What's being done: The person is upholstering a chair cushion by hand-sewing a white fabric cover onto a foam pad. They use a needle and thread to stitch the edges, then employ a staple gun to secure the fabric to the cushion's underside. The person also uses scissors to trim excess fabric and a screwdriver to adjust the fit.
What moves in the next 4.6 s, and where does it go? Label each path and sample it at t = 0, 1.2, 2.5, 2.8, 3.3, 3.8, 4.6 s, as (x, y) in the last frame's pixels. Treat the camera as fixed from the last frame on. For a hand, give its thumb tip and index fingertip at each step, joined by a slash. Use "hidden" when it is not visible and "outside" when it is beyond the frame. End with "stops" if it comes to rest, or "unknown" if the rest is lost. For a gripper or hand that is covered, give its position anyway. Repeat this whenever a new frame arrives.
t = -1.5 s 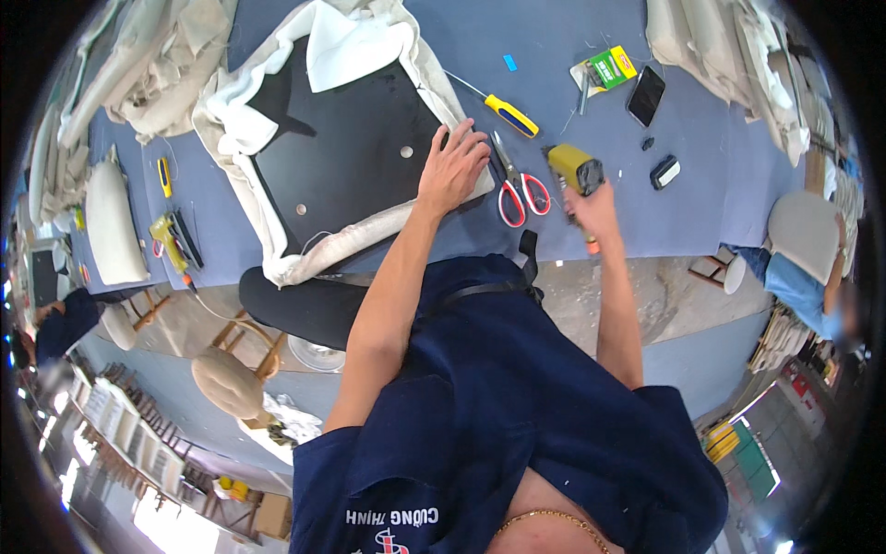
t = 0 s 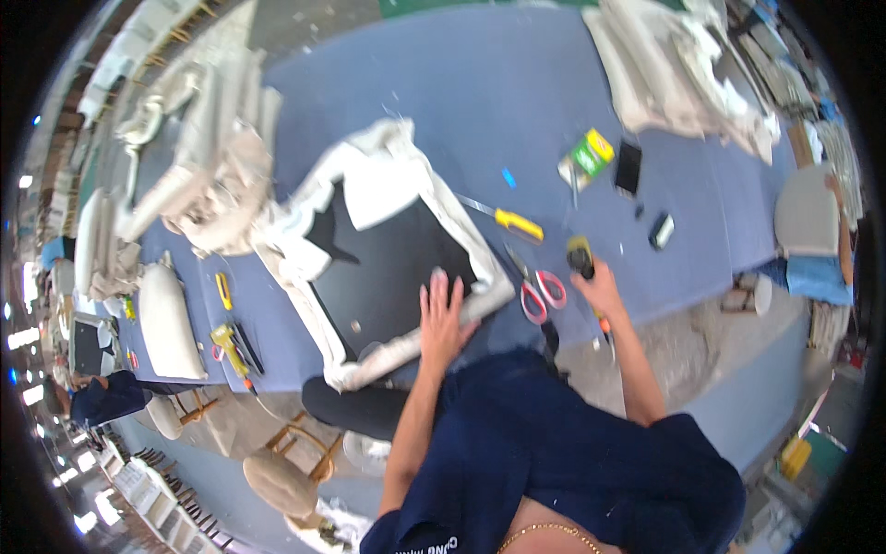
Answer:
cream fabric-covered seat cushion with black base: (381, 256) (311, 261) (340, 332) (321, 409) (309, 422) (315, 422) (322, 374)
long screwdriver with yellow and blue handle: (505, 217) (490, 203) (523, 191) (393, 230) (219, 400) (227, 423) (351, 348)
left hand: (472, 318)/(460, 280) (348, 269)/(317, 251) (203, 319)/(186, 284) (238, 448)/(222, 433) (266, 469)/(230, 474) (289, 466)/(241, 469) (303, 440)/(232, 431)
right hand: (572, 278)/(580, 259) (504, 228)/(497, 194) (521, 206)/(516, 192) (366, 246)/(358, 224) (201, 445)/(194, 406) (195, 458)/(190, 420) (330, 377)/(301, 345)

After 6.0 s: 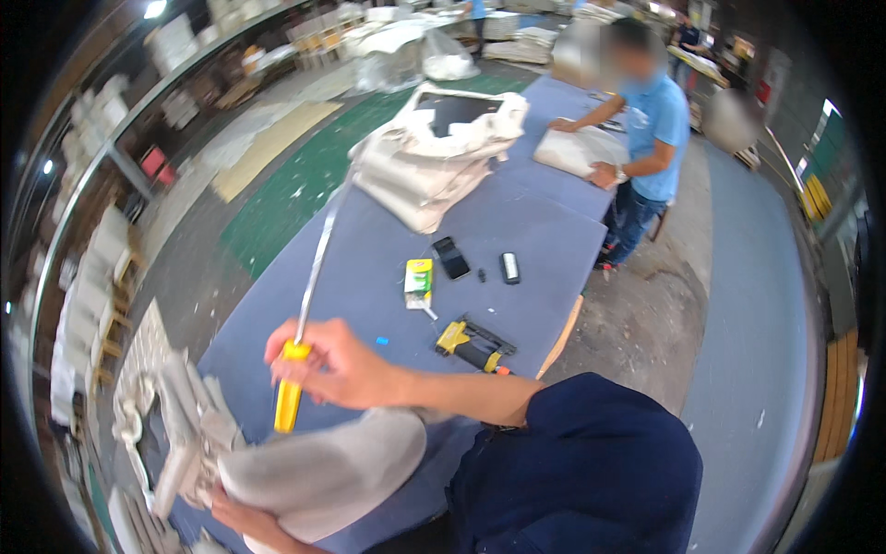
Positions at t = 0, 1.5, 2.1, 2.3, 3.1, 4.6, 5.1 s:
cream fabric-covered seat cushion with black base: (325, 471) (348, 489) (358, 488) (354, 487) (300, 480) (295, 459) (380, 478)
long screwdriver with yellow and blue handle: (298, 339) (164, 301) (224, 325) (178, 199) (305, 260) (377, 396) (377, 396)
left hand: (225, 480)/(215, 478) (347, 389)/(308, 411) (369, 387)/(326, 399) (369, 388)/(326, 400) (297, 475)/(265, 485) (191, 440)/(212, 444) (379, 438)/(382, 430)
right hand: (278, 368)/(276, 360) (177, 264)/(188, 267) (212, 219)/(209, 221) (191, 164)/(200, 175) (340, 214)/(332, 214) (447, 396)/(446, 391) (437, 392)/(440, 391)

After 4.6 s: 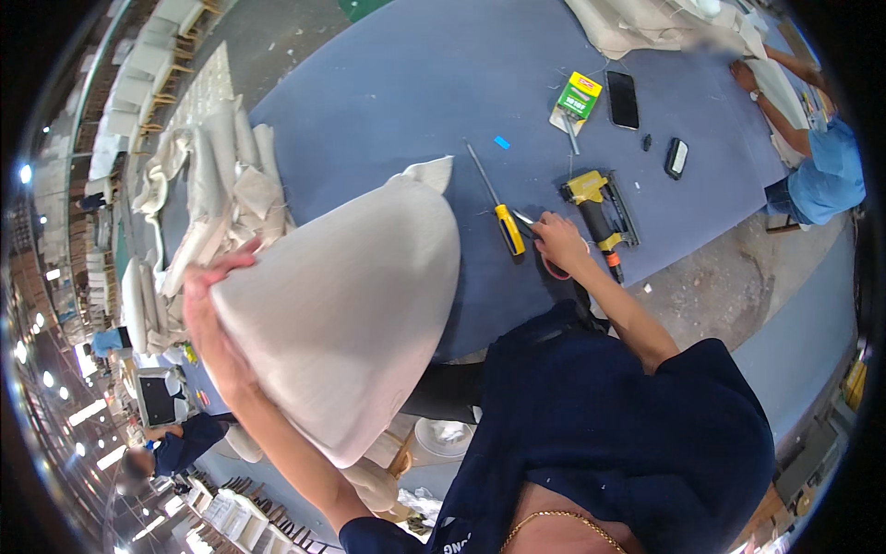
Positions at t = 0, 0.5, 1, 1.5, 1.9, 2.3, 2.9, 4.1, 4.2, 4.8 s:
cream fabric-covered seat cushion with black base: (346, 312) (481, 433) (395, 368) (386, 373) (388, 411) (395, 421) (373, 421) (324, 447) (324, 451) (329, 435)
thin metal upholstery needle: hidden hidden (521, 199) (505, 208) (451, 240) (371, 298) (327, 301) (281, 395) (288, 403) (301, 395)
left hand: (191, 282)/(225, 279) (510, 379)/(524, 378) (240, 237)/(269, 224) (241, 275)/(240, 259) (277, 294)/(290, 294) (289, 300)/(304, 285) (255, 318)/(271, 310) (216, 405)/(244, 375) (221, 412)/(247, 383) (225, 383)/(260, 387)
right hand: (537, 242)/(539, 236) (527, 228)/(530, 229) (523, 217)/(530, 209) (553, 189)/(540, 182) (436, 250)/(418, 233) (367, 312)/(426, 288) (311, 311)/(356, 307) (280, 398)/(301, 385) (284, 406)/(302, 394) (302, 393)/(330, 378)

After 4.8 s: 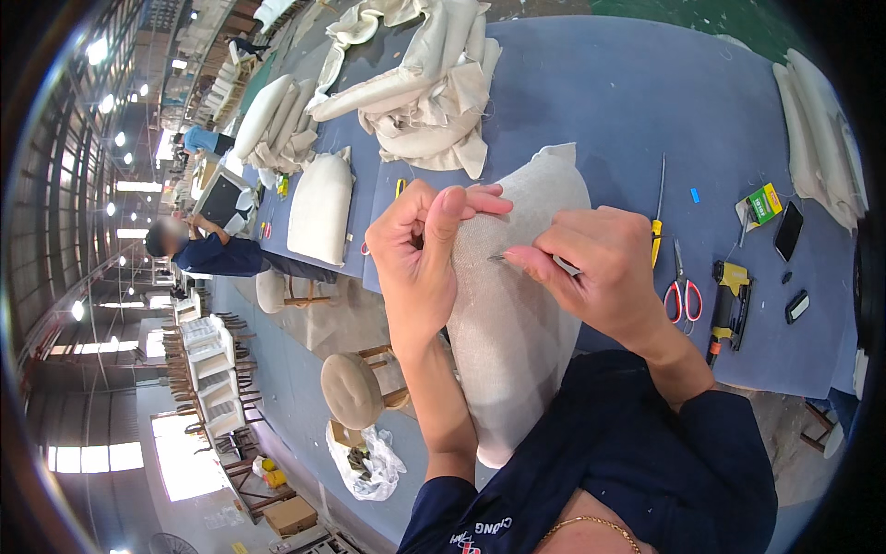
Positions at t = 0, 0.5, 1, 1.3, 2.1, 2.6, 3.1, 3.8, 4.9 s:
cream fabric-covered seat cushion with black base: (519, 312) (520, 320) (515, 329) (513, 328) (527, 336) (509, 317) (523, 276) (472, 290) (491, 304)
thin metal upholstery needle: (507, 258) (510, 268) (512, 260) (521, 256) (509, 141) (502, 100) hidden hidden hidden
left hand: (455, 186)/(468, 221) (453, 193)/(486, 220) (451, 204)/(482, 227) (455, 203)/(490, 223) (582, 191)/(543, 177) (524, 373)/(473, 329) (527, 391)/(488, 366) (522, 348)/(498, 328) (532, 318)/(490, 288)
right hand: (511, 256)/(553, 260) (508, 264)/(531, 280) (523, 259)/(558, 264) (517, 253)/(534, 265) (512, 127)/(510, 128) (488, 113)/(506, 140) (542, 61)/(536, 61) (631, 150)/(637, 123) (591, 275)/(574, 224)

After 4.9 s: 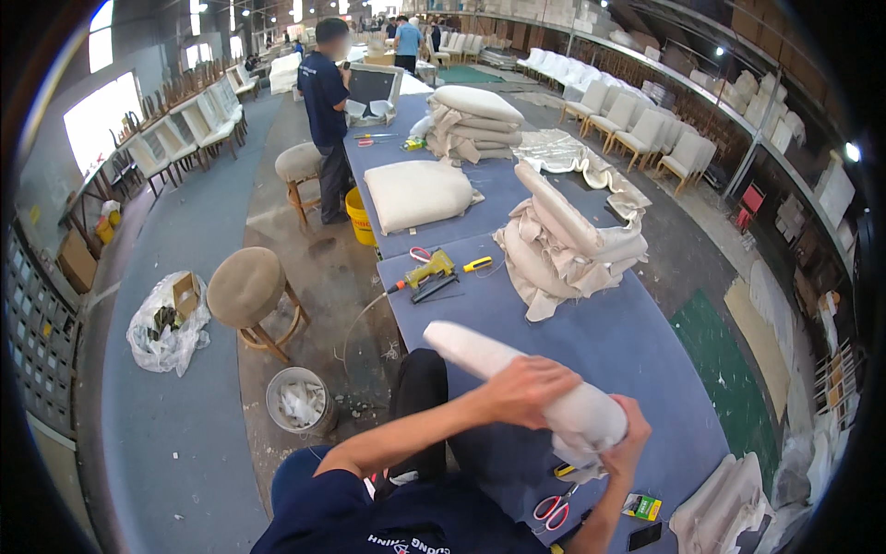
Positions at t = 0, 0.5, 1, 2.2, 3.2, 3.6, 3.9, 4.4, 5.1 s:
cream fabric-covered seat cushion with black base: (533, 388) (572, 400) (546, 385) (602, 378) (568, 359) (566, 360) (563, 360) (550, 360) (562, 364)
long screwdriver with yellow and blue handle: (569, 468) (569, 468) (569, 468) (569, 463) (612, 421) (632, 425) (640, 426) (610, 424) (553, 391)
left hand: (553, 418)/(578, 379) (577, 393)/(588, 344) (578, 379)/(586, 327) (609, 303)/(614, 295) (591, 326)/(602, 298) (599, 331)/(603, 299) (597, 330)/(605, 301) (584, 327)/(590, 299) (578, 323)/(589, 296)
right hand: (589, 430)/(613, 398) (730, 495)/(666, 471) (675, 481)/outside (549, 468)/(564, 464) (606, 454)/(630, 434) (631, 456)/(650, 433) (638, 460)/(657, 434) (611, 457)/(629, 434) (553, 415)/(533, 402)

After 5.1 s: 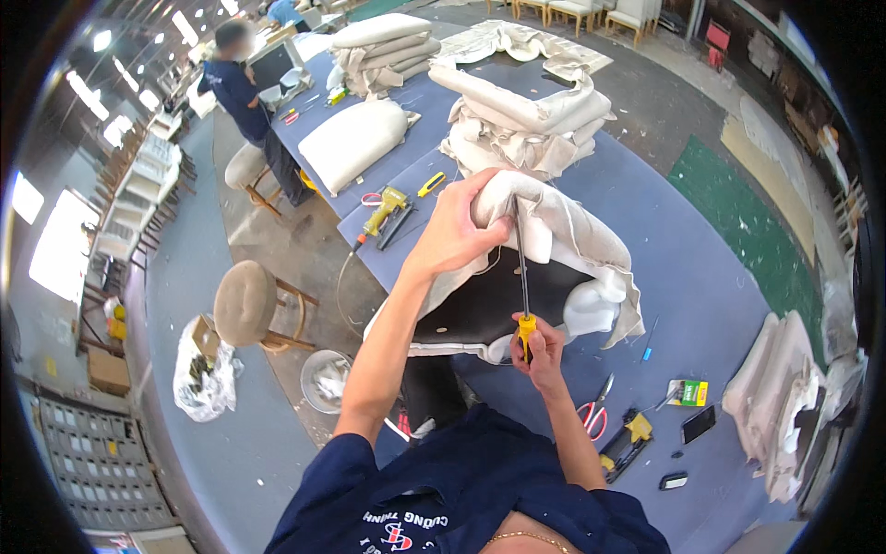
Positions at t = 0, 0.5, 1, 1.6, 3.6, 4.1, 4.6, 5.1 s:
cream fabric-covered seat cushion with black base: (505, 277) (535, 272) (529, 275) (606, 327) (557, 323) (547, 226) (593, 256) (586, 268)
long screwdriver with yellow and blue handle: (525, 302) (523, 298) (526, 293) (532, 325) (634, 370) stops
left hand: (505, 223)/(513, 185) (515, 207)/(520, 182) (502, 211)/(511, 184) (524, 233)/(521, 201) (563, 364)/(556, 371) (504, 190)/(499, 193) (559, 200)/(533, 171) (552, 228)/(542, 179)
right hand: (532, 330)/(509, 319) (528, 328)/(513, 325) (524, 322)/(525, 313) (535, 297)/(503, 322) (618, 332)/(584, 401) (546, 201)/(534, 250) (533, 229)/(524, 220) (639, 345)/(642, 347)

